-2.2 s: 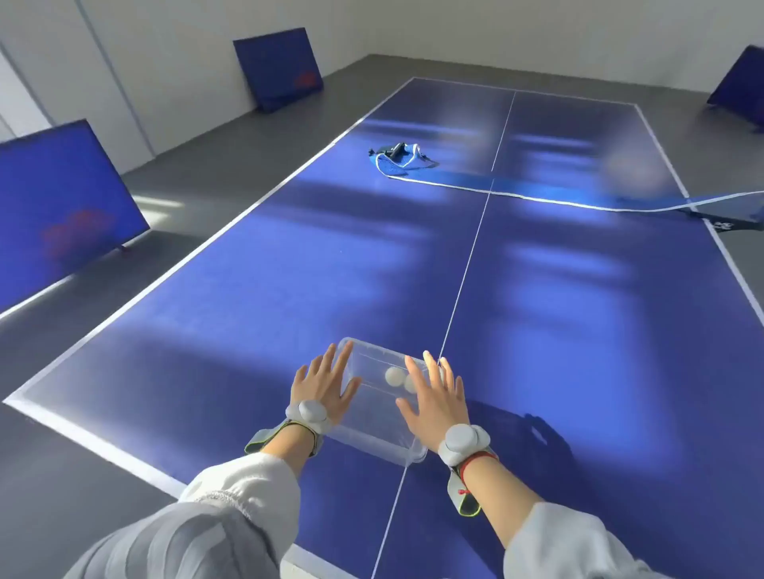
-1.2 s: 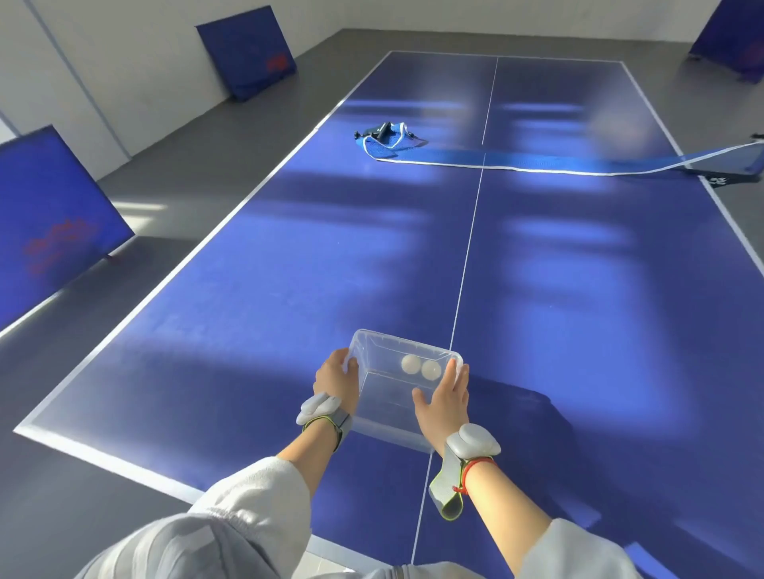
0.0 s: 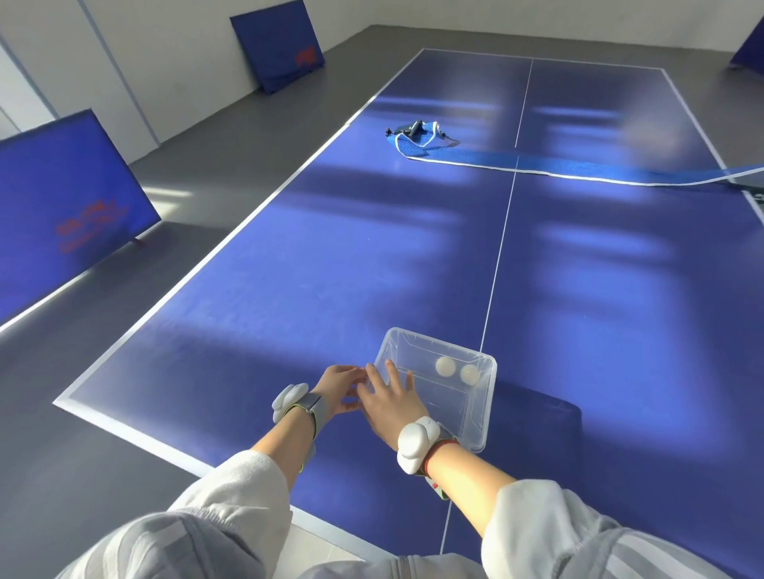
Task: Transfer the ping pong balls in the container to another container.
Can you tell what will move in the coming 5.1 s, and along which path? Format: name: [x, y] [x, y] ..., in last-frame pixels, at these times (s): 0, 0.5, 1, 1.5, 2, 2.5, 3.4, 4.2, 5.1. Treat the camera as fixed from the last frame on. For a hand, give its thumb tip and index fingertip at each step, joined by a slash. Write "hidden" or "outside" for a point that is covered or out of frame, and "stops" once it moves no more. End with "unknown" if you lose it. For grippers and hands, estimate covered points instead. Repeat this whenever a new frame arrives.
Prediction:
clear plastic lid: [432, 387] [432, 387] [432, 387] [435, 387] [457, 354] [518, 324] [644, 449] [603, 485] [606, 473]
white ping pong ball: [469, 374] [469, 374] [469, 374] [469, 374] [469, 374] [469, 374] [588, 560] [577, 508] [590, 458]
left hand: [367, 374]/[370, 380] [366, 374]/[374, 377] [367, 376]/[375, 376] [370, 375]/[377, 380] [374, 372]/[380, 377] [449, 372]/[449, 345] [548, 545]/[560, 536] [554, 513]/[547, 482] [562, 467]/[552, 427]
right hand: [381, 442]/[375, 411] [380, 414]/[371, 394] [380, 430]/[362, 383] [374, 382]/[379, 352] [412, 344]/[414, 322] [560, 291]/[544, 285] [736, 428]/[713, 413] [661, 442]/[647, 446] [559, 469]/[545, 441]

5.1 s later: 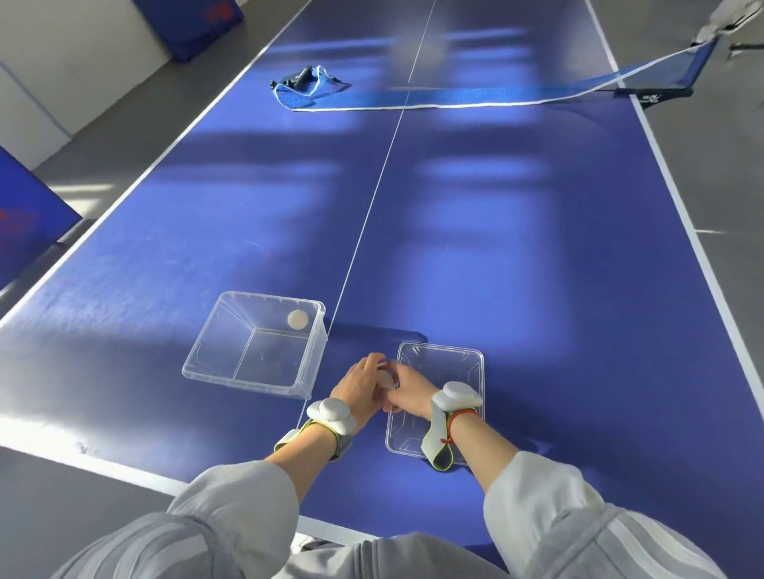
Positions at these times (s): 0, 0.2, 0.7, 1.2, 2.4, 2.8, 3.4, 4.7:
clear plastic container: [258, 344] [258, 344] [258, 344] [258, 344] [267, 338] [264, 338] [259, 341] [221, 346]
white ping pong ball: [297, 319] [297, 319] [297, 319] [297, 319] [297, 319] [297, 319] [279, 321] [314, 322]
white ping pong ball: [384, 380] [384, 370] [371, 340] [361, 334] [227, 356] [226, 362] [221, 371] [221, 374]
left hand: [385, 393]/[381, 358] [384, 389]/[377, 344] [358, 355]/[362, 324] [316, 346]/[320, 320] [207, 336]/[209, 307] [207, 335]/[210, 306] [198, 344]/[206, 309] [148, 361]/[157, 320]
right hand: [377, 395]/[373, 372] [377, 380]/[379, 367] [379, 346]/[366, 333] [369, 329]/[361, 324] [244, 359]/[241, 359] [252, 363]/[238, 359] [249, 321]/[239, 322] [304, 330]/[291, 299]

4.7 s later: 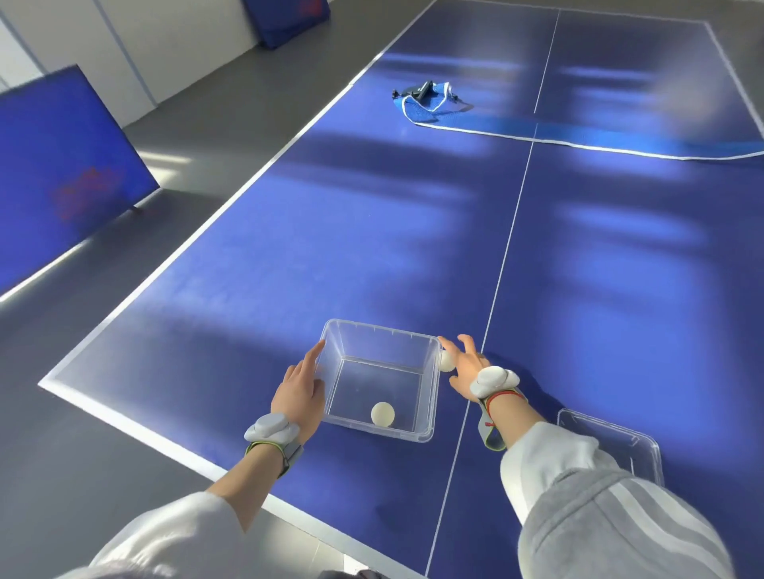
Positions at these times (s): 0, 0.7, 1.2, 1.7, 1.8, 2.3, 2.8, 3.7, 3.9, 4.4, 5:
clear plastic container: [378, 380] [371, 375] [369, 374] [368, 369] [366, 369] [366, 368] [366, 369] [357, 372] [359, 372] [362, 367] [348, 309]
white ping pong ball: [446, 361] [448, 366] [445, 289] [355, 384] [355, 391] [349, 403] [349, 405] [350, 408] [354, 409] [363, 403] [351, 340]
white ping pong ball: [382, 413] [400, 409] [391, 410] [382, 407] hidden hidden hidden [384, 404] [386, 406] [393, 399] [372, 339]
left hand: [311, 385]/[322, 342] [310, 389]/[318, 347] [314, 390]/[312, 348] [314, 391]/[300, 349] [313, 393]/[297, 351] [317, 389]/[296, 351] [319, 387]/[296, 352] [317, 378]/[301, 355] [321, 379]/[301, 354] [362, 409]/[354, 382] [345, 340]/[343, 311]
right hand: [458, 375]/[442, 337] [455, 373]/[449, 353] [452, 296]/[443, 276] [364, 386]/[347, 379] [363, 394]/[345, 387] [352, 401]/[329, 401] [350, 403]/[333, 408] [412, 358]/[392, 346] [414, 366]/[404, 348] [412, 409]/[405, 366] [385, 344]/[384, 302]

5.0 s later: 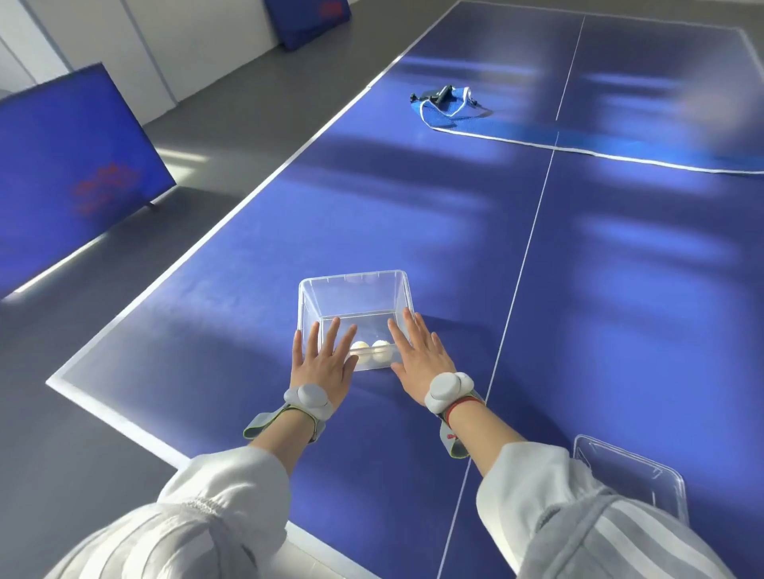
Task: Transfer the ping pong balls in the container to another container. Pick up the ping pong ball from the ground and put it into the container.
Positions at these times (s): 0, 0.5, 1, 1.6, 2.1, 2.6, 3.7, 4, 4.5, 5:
clear plastic container: [357, 320] [350, 294] [352, 300] [352, 300] [352, 300] [352, 300] hidden hidden hidden hidden
white ping pong ball: [359, 352] [345, 319] [330, 338] [330, 338] [330, 338] [330, 338] hidden hidden hidden hidden
white ping pong ball: [381, 351] [370, 320] [371, 326] [371, 326] [371, 326] [371, 326] hidden hidden hidden hidden
left hand: [352, 354]/[352, 322] [344, 321]/[345, 292] [326, 379]/[326, 339] outside/[249, 574] outside outside [235, 537]/[210, 514] [264, 513]/[240, 494] [286, 501]/[266, 486] [306, 494]/[295, 477]
right hand: [394, 358]/[395, 315] [383, 333]/[382, 289] [390, 366]/[388, 319] outside/[337, 523] outside outside [258, 514]/[232, 498] [277, 498]/[256, 485] [299, 482]/[283, 470] [321, 469]/[308, 451]

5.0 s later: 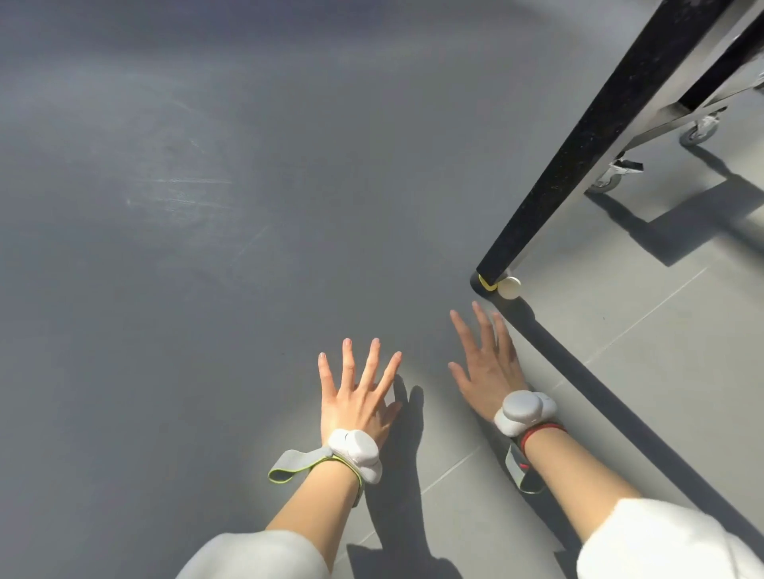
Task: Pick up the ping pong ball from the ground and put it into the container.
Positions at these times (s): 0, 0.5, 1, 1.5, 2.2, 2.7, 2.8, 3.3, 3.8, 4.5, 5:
white ping pong ball: [510, 288] [510, 288] [510, 288] [499, 303] [450, 334] [354, 329] [331, 327] [214, 320] hidden hidden hidden
left hand: [401, 393]/[398, 342] [421, 404]/[408, 356] [419, 406]/[410, 363] [418, 406]/[410, 360] [405, 405]/[401, 358] [308, 365]/[285, 374] [289, 358]/[258, 392] [200, 366]/[181, 374] unknown
right hand: [453, 367]/[454, 311] [496, 329]/[511, 295] [501, 306]/[522, 266] [500, 308]/[505, 292] [453, 348]/[437, 325] [359, 347]/[340, 321] [336, 346]/[316, 318] [224, 341]/[184, 299] unknown

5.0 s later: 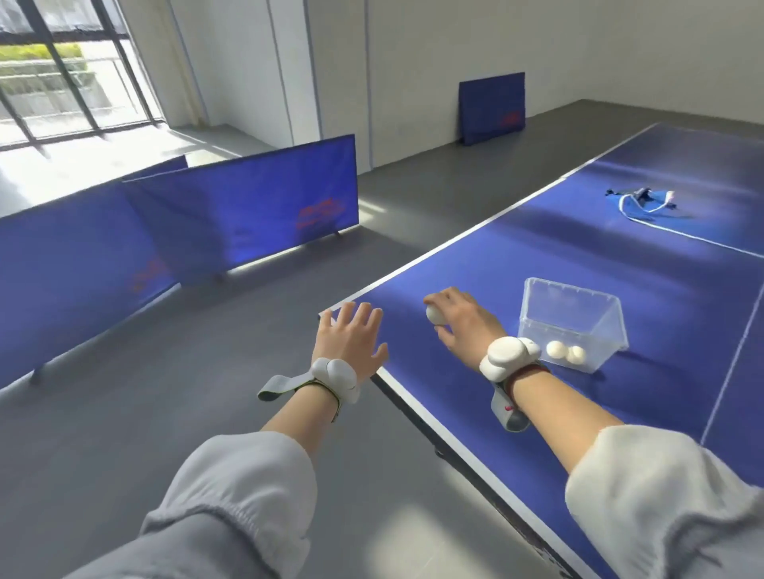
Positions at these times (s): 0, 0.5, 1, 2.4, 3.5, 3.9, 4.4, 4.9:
white ping pong ball: [436, 314] [570, 290] [572, 297] [543, 320] [578, 356] [578, 356] [578, 356] hidden
left hand: [384, 342]/[374, 313] [511, 307]/[506, 277] [529, 320]/[521, 301] [520, 340]/[528, 307] [487, 570]/[491, 496] outside outside outside
right hand: [440, 321]/[427, 298] [580, 295]/[565, 276] [583, 299]/[568, 287] [552, 317]/[532, 318] [553, 525]/[536, 470] outside outside outside

